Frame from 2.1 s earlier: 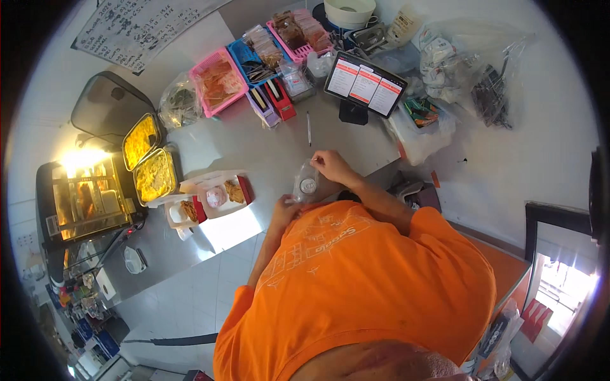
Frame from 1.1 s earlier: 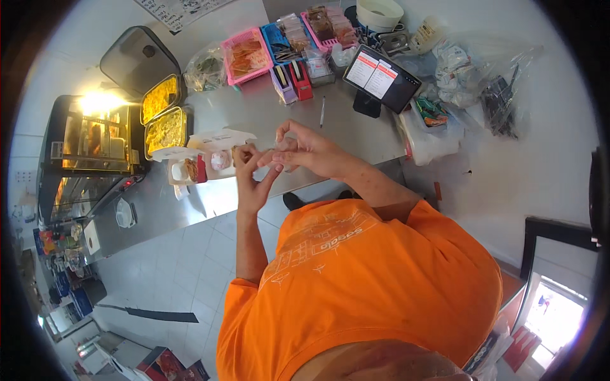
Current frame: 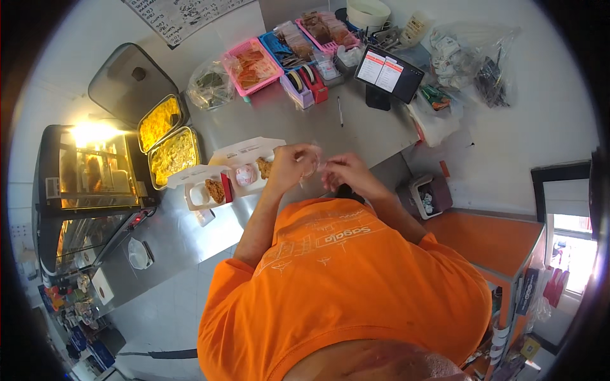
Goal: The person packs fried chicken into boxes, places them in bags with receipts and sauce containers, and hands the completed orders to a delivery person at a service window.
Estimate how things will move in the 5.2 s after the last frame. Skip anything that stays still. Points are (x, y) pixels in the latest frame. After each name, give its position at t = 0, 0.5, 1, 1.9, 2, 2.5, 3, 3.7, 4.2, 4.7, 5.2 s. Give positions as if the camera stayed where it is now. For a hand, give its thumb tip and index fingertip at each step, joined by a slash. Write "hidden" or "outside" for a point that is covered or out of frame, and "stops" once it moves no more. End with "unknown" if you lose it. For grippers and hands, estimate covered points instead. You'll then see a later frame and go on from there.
sauce cup in clear plastic bag: (311, 170) (314, 168) (314, 150) (311, 128) (316, 122) stops
ballpoint pen: (340, 110) (340, 110) (340, 110) (348, 122) (349, 123) (352, 128) (323, 180) (231, 219) (224, 221) (228, 214) (214, 218)
left hand: (312, 151)/(315, 154) (311, 150)/(308, 145) (316, 163)/(313, 166) (278, 191)/(274, 192) (253, 211)/(249, 213) (200, 221)/(193, 223) (214, 227)/(204, 222) stops
right hand: (324, 167)/(320, 166) (317, 155)/(310, 145) (324, 133)/(323, 134) (314, 125)/(311, 109) (321, 111)/(322, 97) (340, 124)/(342, 121) (315, 174)/(316, 174) (218, 220)/(221, 222) (214, 220)/(218, 221) (216, 213)/(221, 216) (218, 220)/(210, 217)

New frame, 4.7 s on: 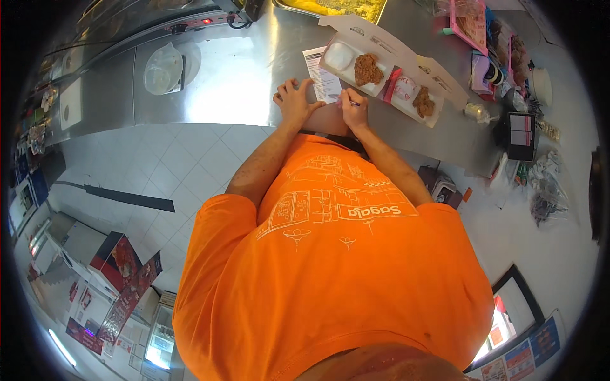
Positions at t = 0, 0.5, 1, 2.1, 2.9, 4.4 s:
ballpoint pen: (352, 101) (332, 92) stops
red and white chicken box: (415, 96) (415, 96) (415, 96) (415, 96) (415, 96) (427, 118)
small sauce packets: hidden hidden hidden (505, 59) (439, 100) hidden
left hand: (323, 103)/(311, 82) (323, 104)/(311, 82) (319, 107)/(302, 85) (287, 104)/(277, 96) (300, 98)/(294, 90) (410, 103)/(404, 92)
right hand: (343, 90)/(343, 96) (338, 99)/(332, 89) outside (501, 53)/(501, 56) (444, 102)/(454, 92) (442, 126)/(437, 122)

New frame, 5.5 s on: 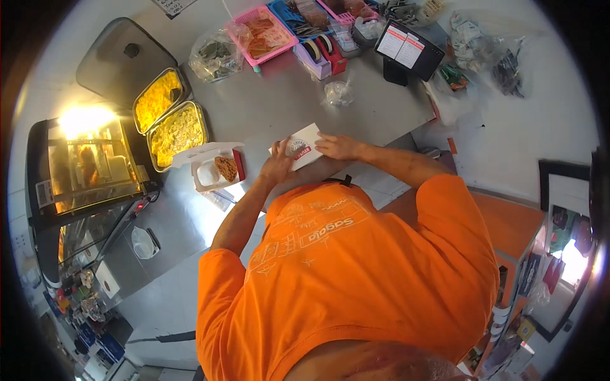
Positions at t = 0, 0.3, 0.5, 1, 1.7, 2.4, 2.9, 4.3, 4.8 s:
red and white chicken box: (299, 148) (301, 153) (301, 149) (306, 131) (287, 102) (265, 110) (273, 119) stops
bunch of white receipts with black bars: hidden hidden hidden hidden hidden (501, 314) (501, 314) (501, 314) (514, 322)
left hand: (295, 174)/(302, 148) (301, 174)/(309, 158) (299, 172)/(306, 155) (315, 151)/(307, 135) (292, 123)/(276, 102) (276, 94)/(251, 93) (389, 249)/(388, 238) (439, 289)/(443, 284) (426, 294)/(426, 289)
right hand: (327, 155)/(315, 148) (330, 159)/(322, 152) (340, 82)/(341, 75) (337, 63)/(336, 65) (298, 115)/(309, 121) (373, 256)/(381, 250) (370, 317)/(375, 313) (492, 325)/(503, 325) (511, 333)/(515, 332)

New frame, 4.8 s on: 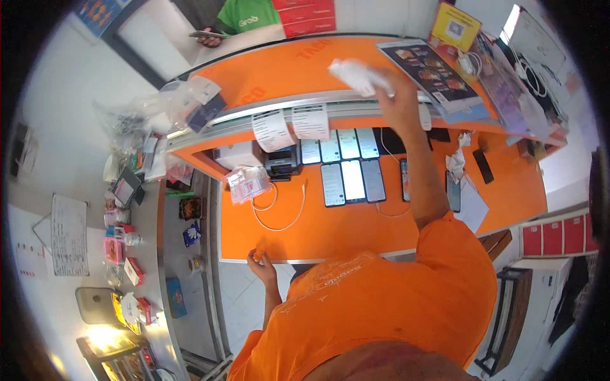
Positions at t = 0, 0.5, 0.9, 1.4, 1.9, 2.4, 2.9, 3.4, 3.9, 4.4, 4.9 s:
bunch of white receipts with black bars: (360, 76) (228, 97) (186, 127) (227, 13) (238, 26) hidden hidden hidden hidden hidden hidden
left hand: (264, 252)/(255, 250) (231, 278)/(222, 277) (205, 281)/(198, 280) (207, 271)/(200, 270) (220, 298)/(214, 299) (225, 322)/(222, 324) (172, 332)/(172, 333) (167, 319)/(164, 322) (162, 323)/(160, 326) stops
right hand: (368, 83)/(368, 70) (209, 133)/(207, 137) (170, 157)/(164, 167) (225, 9)/(236, 8) (239, 13)/(239, 23) (214, 54)/(223, 48) (99, 194)/(99, 174) (152, 290)/(152, 290) (158, 320)/(157, 319) stops

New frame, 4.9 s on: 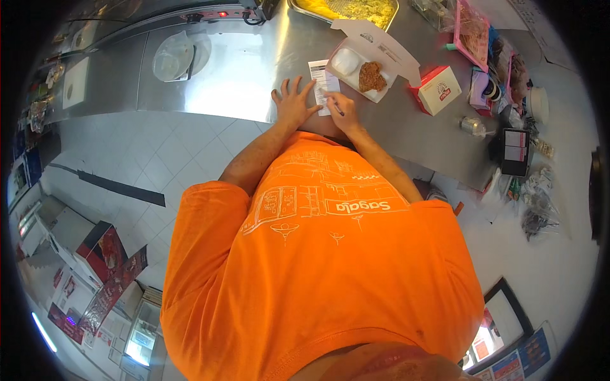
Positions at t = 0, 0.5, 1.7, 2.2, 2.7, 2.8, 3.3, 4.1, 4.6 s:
left hand: (320, 108)/(314, 82) (320, 108)/(315, 82) (320, 108)/(314, 80) (322, 109)/(303, 95) (309, 181)/(293, 176) (307, 178)/(292, 172) (310, 164)/(298, 154) (322, 185)/(311, 181) (319, 176)/(309, 171)
right hand: (330, 99)/(328, 94) (335, 94)/(333, 93) (345, 117)/(337, 97) (463, 29)/(461, 23) outside (442, 4)/(441, 1) (496, 68)/(495, 71) (507, 75)/(505, 79) (512, 80)/(511, 84)

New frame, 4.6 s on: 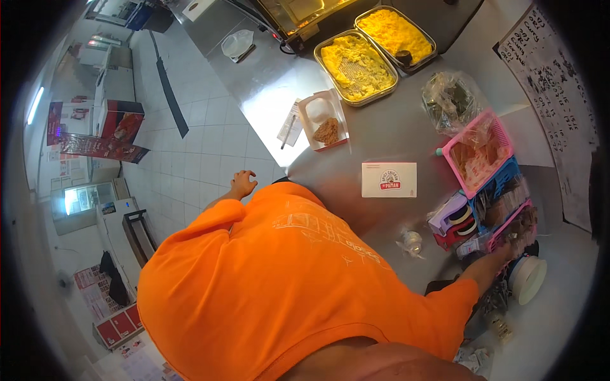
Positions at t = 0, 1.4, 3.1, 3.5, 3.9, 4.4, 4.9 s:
red and white chicken box: (323, 122) (324, 124) (331, 140) (337, 146) (330, 137) (339, 171) (373, 160)
left hand: (256, 184)/(254, 176) (315, 110)/(325, 94) (309, 139)/(323, 146) (319, 159)/(334, 152) (319, 156)/(324, 137) (328, 190)/(332, 170) (350, 186)/(363, 171)
right hand: (513, 238)/(509, 243) (310, 142)/(324, 126) (324, 163)/(331, 153) (414, 253)/(417, 251) (453, 230)/(448, 228) (439, 248)/(439, 248) (361, 185)/(360, 194)

